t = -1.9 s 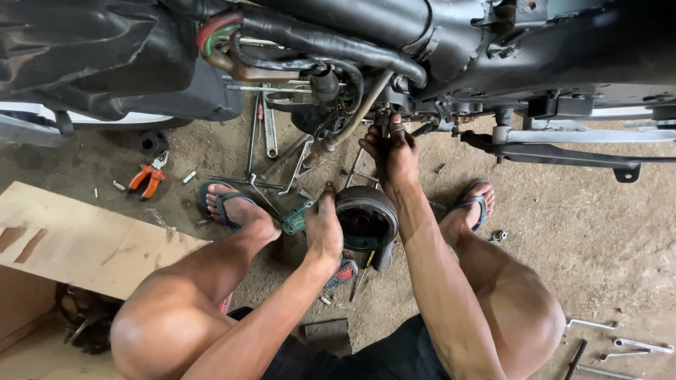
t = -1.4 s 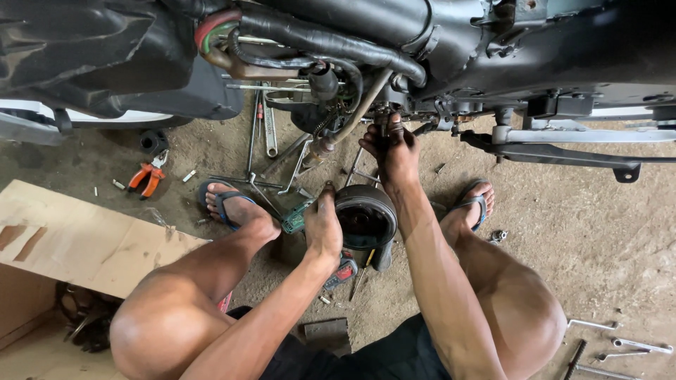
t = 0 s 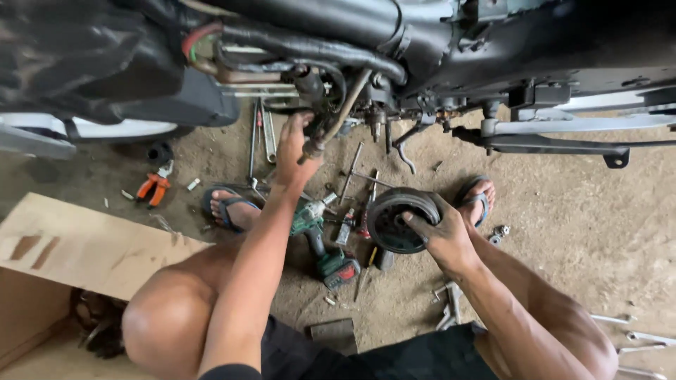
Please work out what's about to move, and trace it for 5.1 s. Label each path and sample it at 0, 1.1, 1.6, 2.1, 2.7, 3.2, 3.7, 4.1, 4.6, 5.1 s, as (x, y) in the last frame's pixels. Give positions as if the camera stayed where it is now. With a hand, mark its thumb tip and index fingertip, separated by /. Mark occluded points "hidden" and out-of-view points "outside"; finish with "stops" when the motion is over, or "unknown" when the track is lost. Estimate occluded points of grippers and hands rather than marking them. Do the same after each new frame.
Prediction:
round dark metal flywheel rotor: (402, 221) (384, 213) (383, 212) (385, 211) (384, 211) (382, 213) (380, 210) (380, 210) (385, 208) (387, 209)
metal timing chain: hidden (300, 111) (292, 109) (293, 110) (300, 113) (295, 107) (294, 110) (297, 108) (297, 108) (326, 111)
left hand: (320, 137)/(311, 119) (270, 102)/(274, 110) (239, 83)/(253, 101) (252, 95)/(255, 118) (265, 103)/(255, 122) (262, 93)/(264, 96) (270, 103)/(258, 116) (272, 99)/(252, 101) (276, 104)/(261, 106) (271, 110)/(267, 106)
right hand: (400, 218)/(407, 201) (376, 207)/(387, 194) (377, 206)/(386, 195) (378, 205)/(389, 194) (378, 207)/(389, 194) (385, 211)/(387, 193) (382, 210)/(385, 192) (383, 208)/(386, 190) (388, 207)/(391, 190) (389, 208)/(393, 191)

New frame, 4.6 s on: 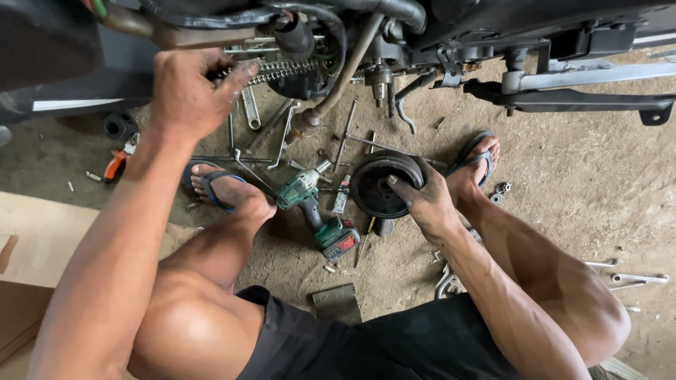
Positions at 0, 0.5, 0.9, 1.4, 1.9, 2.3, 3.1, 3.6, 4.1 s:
round dark metal flywheel rotor: (388, 185) (390, 185) (394, 188) (396, 189) (404, 178) (362, 210) (357, 241) (355, 246) (351, 263)
metal timing chain: (277, 71) (313, 72) hidden hidden hidden hidden hidden hidden hidden
left hand: (250, 67)/(231, 71) (245, 76)/(240, 71) (374, 92)/(375, 103) (378, 76)/(385, 83) (383, 85)/(377, 110) (353, 172)/(379, 177) (327, 230)/(386, 195) (316, 222)/(389, 202) (329, 250)/(391, 223)
right hand: (391, 183)/(393, 163) (393, 185)/(396, 164) (388, 184)/(398, 164) (402, 188)/(411, 162) (406, 179)/(416, 158) (376, 248)/(389, 207) (385, 271)/(391, 235) (383, 282)/(384, 255) (384, 284)/(373, 272)

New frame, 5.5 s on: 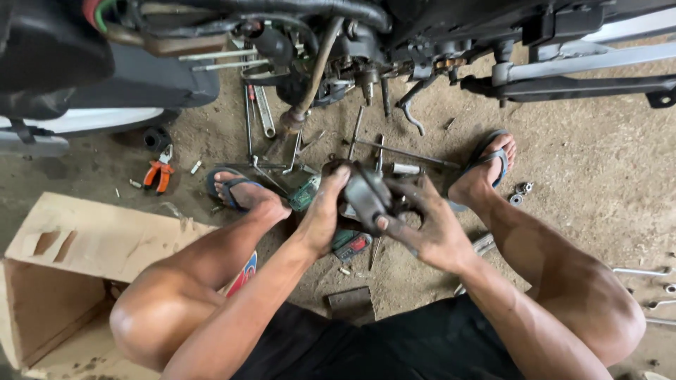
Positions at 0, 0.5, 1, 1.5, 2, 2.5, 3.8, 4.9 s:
round dark metal flywheel rotor: (365, 198) (419, 184) (409, 180) (387, 195) (389, 199) (383, 182) (387, 121) (382, 110)
left hand: (349, 169)/(360, 170) (378, 185)/(366, 161) (400, 203)/(376, 150) (375, 201)/(375, 157) (365, 178)/(375, 166) (387, 160)/(371, 153) (364, 108)/(346, 107) (364, 107)/(348, 96)
right hand: (382, 224)/(385, 184) (432, 188)/(437, 171) (414, 195)/(424, 172) (392, 205)/(406, 168) (388, 200)/(401, 179) (383, 174)/(382, 166) (414, 110)/(384, 113) (411, 110)/(376, 97)

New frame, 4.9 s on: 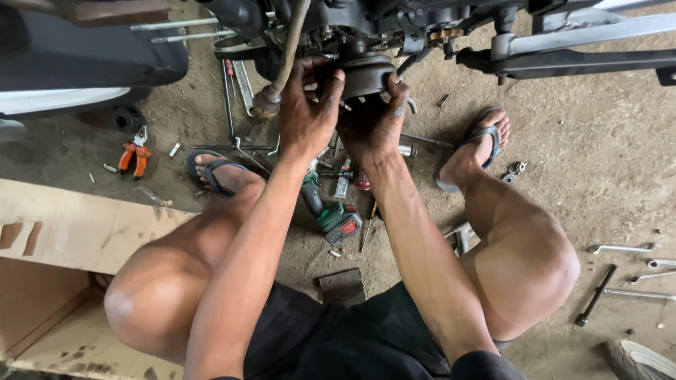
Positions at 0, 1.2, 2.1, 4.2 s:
round dark metal flywheel rotor: (363, 80) (360, 80) (355, 77) (342, 67)
left hand: (343, 77)/(326, 64) (337, 79)/(320, 61) (331, 71)/(321, 57) (308, 56)/(322, 39)
right hand: (394, 80)/(359, 66) (392, 76)/(354, 68) (389, 69)/(348, 66) (376, 61)/(351, 60)

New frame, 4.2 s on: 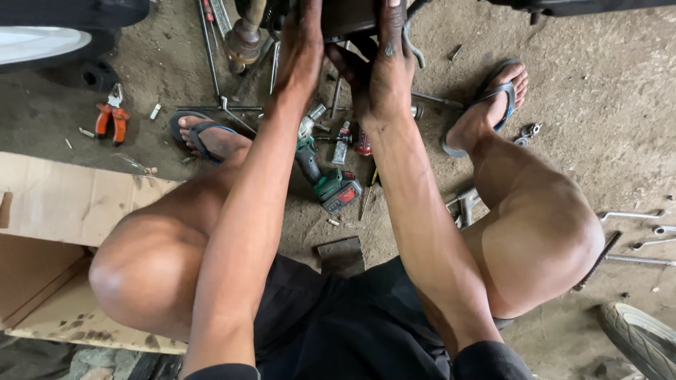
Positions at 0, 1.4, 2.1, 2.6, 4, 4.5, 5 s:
round dark metal flywheel rotor: (350, 18) (360, 9) stops
steel hammer with dark handle: (415, 112) (415, 112) (415, 112) (415, 112) (415, 112) (412, 134) (402, 114)
left hand: (310, 2)/outside (282, 21)/(255, 4) outside outside (310, 20)/outside (312, 18)/outside outside
right hand: (396, 10)/(363, 9) (462, 13)/outside (430, 9)/outside (418, 16)/(434, 11) (434, 108)/(456, 112) (397, 149)/(403, 153) (385, 135)/(381, 127)

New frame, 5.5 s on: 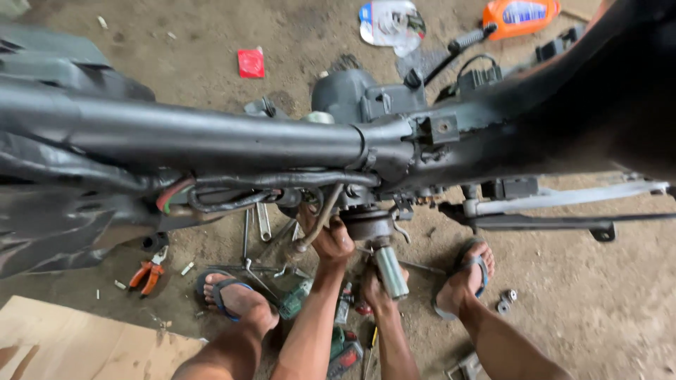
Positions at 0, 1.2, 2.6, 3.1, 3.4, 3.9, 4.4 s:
steel hammer with dark handle: (388, 274) (400, 281) (407, 270) (399, 268) (396, 267) (426, 284) (383, 341)
left hand: (333, 212)/(326, 206) (337, 226)/(309, 205) (337, 220)/(323, 203) (335, 218)/(333, 216) (332, 213)/(330, 212) (327, 223)/(319, 213) (323, 217)/(360, 209)
right hand: (381, 272)/(378, 266) (380, 271)/(382, 267) (389, 260)/(389, 269) (378, 260)/(374, 272) (380, 259)/(376, 263) (434, 265)/(438, 251) (422, 294)/(419, 264)

